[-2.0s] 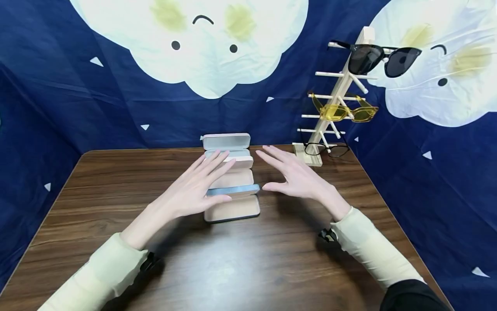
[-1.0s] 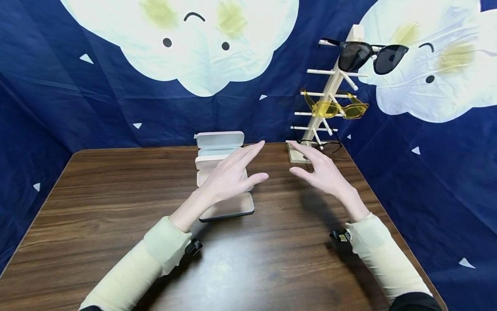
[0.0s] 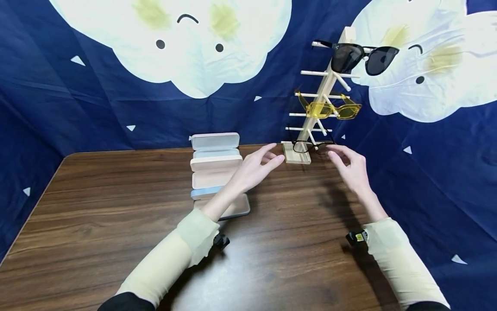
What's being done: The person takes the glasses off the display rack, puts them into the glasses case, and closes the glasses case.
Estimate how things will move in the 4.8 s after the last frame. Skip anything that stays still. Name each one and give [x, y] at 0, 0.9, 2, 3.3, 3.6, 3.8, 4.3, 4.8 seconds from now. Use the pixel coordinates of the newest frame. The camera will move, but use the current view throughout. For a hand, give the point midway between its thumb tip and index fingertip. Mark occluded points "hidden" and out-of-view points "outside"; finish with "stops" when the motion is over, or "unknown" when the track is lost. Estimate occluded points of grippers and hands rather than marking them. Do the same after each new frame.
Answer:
thin black-framed eyeglasses: [313, 145] [313, 145] [313, 147] [317, 149] [315, 152] [314, 155] [309, 160] [292, 163]
left hand: [274, 150] [278, 144] [284, 143] [290, 145] [288, 146] [287, 149] [280, 156] [264, 157]
right hand: [324, 150] [340, 141] [326, 143] [330, 145] [330, 147] [329, 150] [323, 155] [309, 157]

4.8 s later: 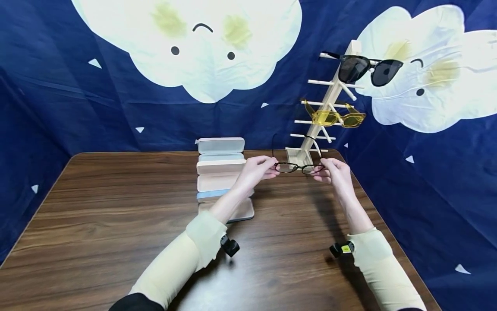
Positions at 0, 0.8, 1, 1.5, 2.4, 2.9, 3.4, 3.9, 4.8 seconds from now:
thin black-framed eyeglasses: [299, 168] [273, 166] [268, 167] [254, 170] [240, 178] [237, 182] [235, 185] [236, 186] [235, 189]
left hand: [271, 162] [243, 161] [238, 161] [222, 164] [207, 172] [203, 176] [201, 177] [201, 173] [203, 178]
right hand: [315, 162] [289, 159] [285, 160] [271, 162] [258, 171] [255, 175] [254, 177] stops

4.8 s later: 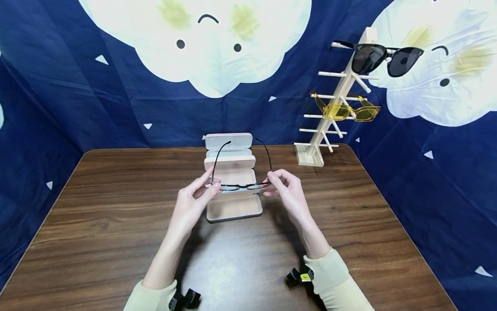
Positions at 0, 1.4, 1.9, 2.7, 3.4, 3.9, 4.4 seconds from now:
left hand: [210, 175] [212, 179] [213, 180] [213, 181] stops

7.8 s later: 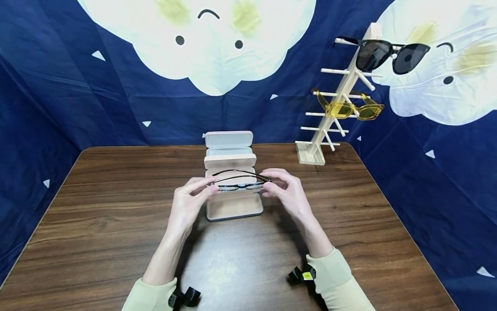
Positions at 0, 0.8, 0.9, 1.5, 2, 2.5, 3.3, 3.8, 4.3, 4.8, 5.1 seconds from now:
thin black-framed eyeglasses: [241, 186] [240, 187] [240, 188] [241, 190] [239, 193] [238, 200] [236, 204] stops
left hand: [209, 182] [208, 184] [208, 184] [208, 187] [206, 190] [206, 199] [204, 203] stops
right hand: [256, 180] [255, 181] [255, 182] [255, 182] [255, 186] [254, 191] [252, 197] stops

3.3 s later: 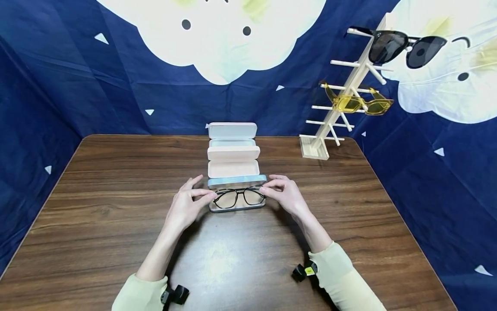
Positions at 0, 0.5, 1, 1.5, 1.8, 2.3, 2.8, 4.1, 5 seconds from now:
left hand: [207, 195] [206, 194] [205, 194] [205, 195] [205, 196] [206, 196] [206, 196] [205, 195] [198, 179]
right hand: [255, 190] [254, 190] [254, 190] [254, 191] [253, 191] [254, 192] [253, 192] [256, 190] [259, 178]

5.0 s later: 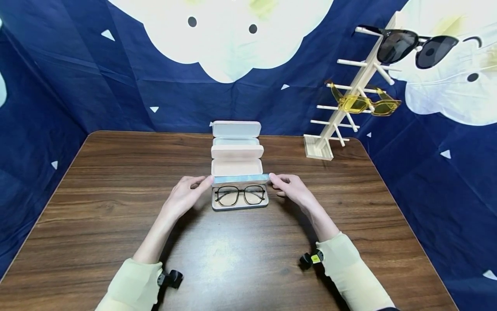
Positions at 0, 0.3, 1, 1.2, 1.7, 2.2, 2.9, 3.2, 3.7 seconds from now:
left hand: [202, 178] [201, 183] [202, 183] [205, 183] [205, 184] [212, 188] stops
right hand: [263, 178] [261, 175] [255, 179] [259, 181] [255, 182] [253, 183] [254, 186] stops

